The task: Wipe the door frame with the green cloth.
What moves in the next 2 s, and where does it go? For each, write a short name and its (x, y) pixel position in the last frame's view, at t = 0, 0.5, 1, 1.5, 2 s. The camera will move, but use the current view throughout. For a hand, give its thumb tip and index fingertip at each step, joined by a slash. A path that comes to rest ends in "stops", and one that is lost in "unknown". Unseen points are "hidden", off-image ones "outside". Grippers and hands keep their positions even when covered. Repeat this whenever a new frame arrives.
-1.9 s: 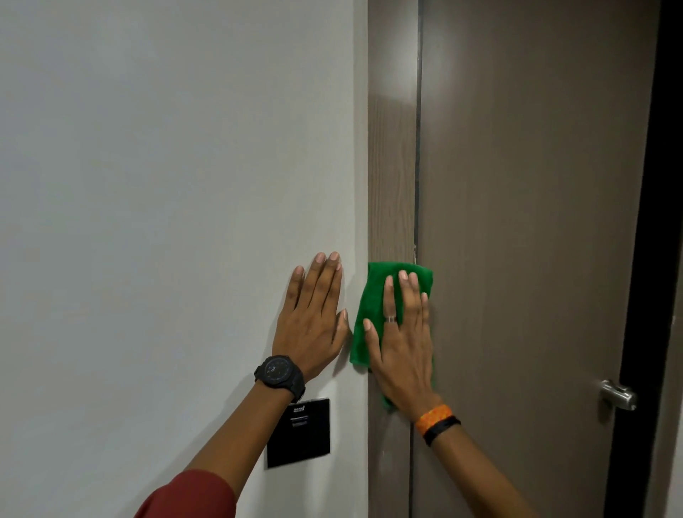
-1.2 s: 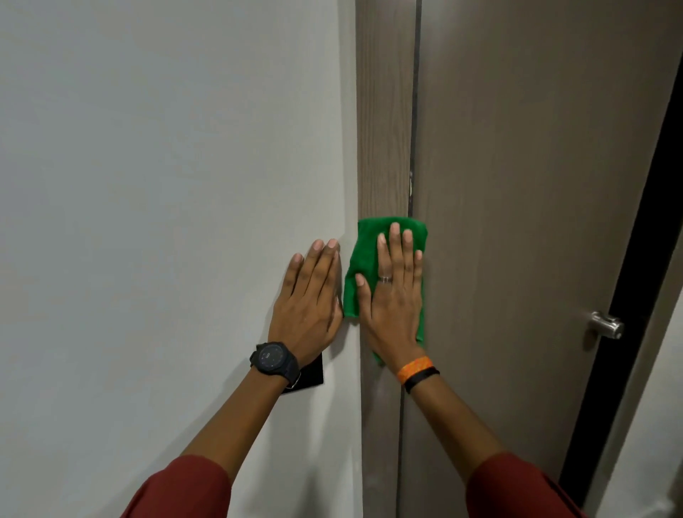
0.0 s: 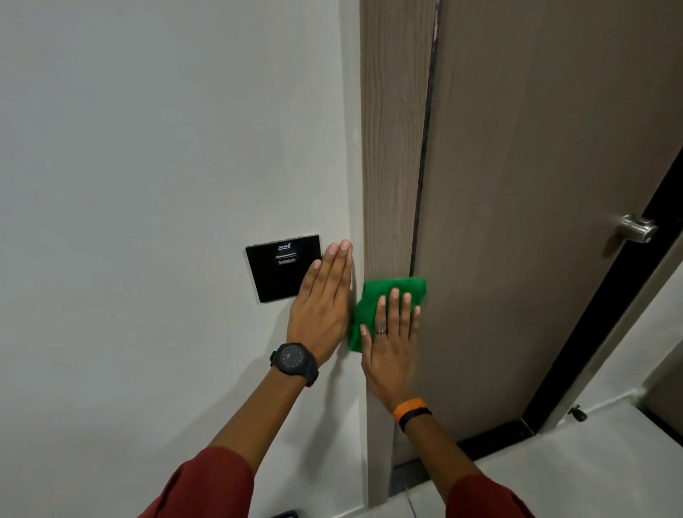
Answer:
green cloth: (386, 312) (387, 318) (391, 285) (388, 329) (312, 418)
left hand: (334, 288)/(341, 246) (344, 324)/(346, 286) (345, 322)/(346, 283) (339, 343)/(329, 299) (257, 451)/(242, 407)
right hand: (367, 323)/(393, 291) (367, 332)/(389, 300) (369, 294)/(390, 261) (388, 342)/(385, 321) (313, 425)/(308, 404)

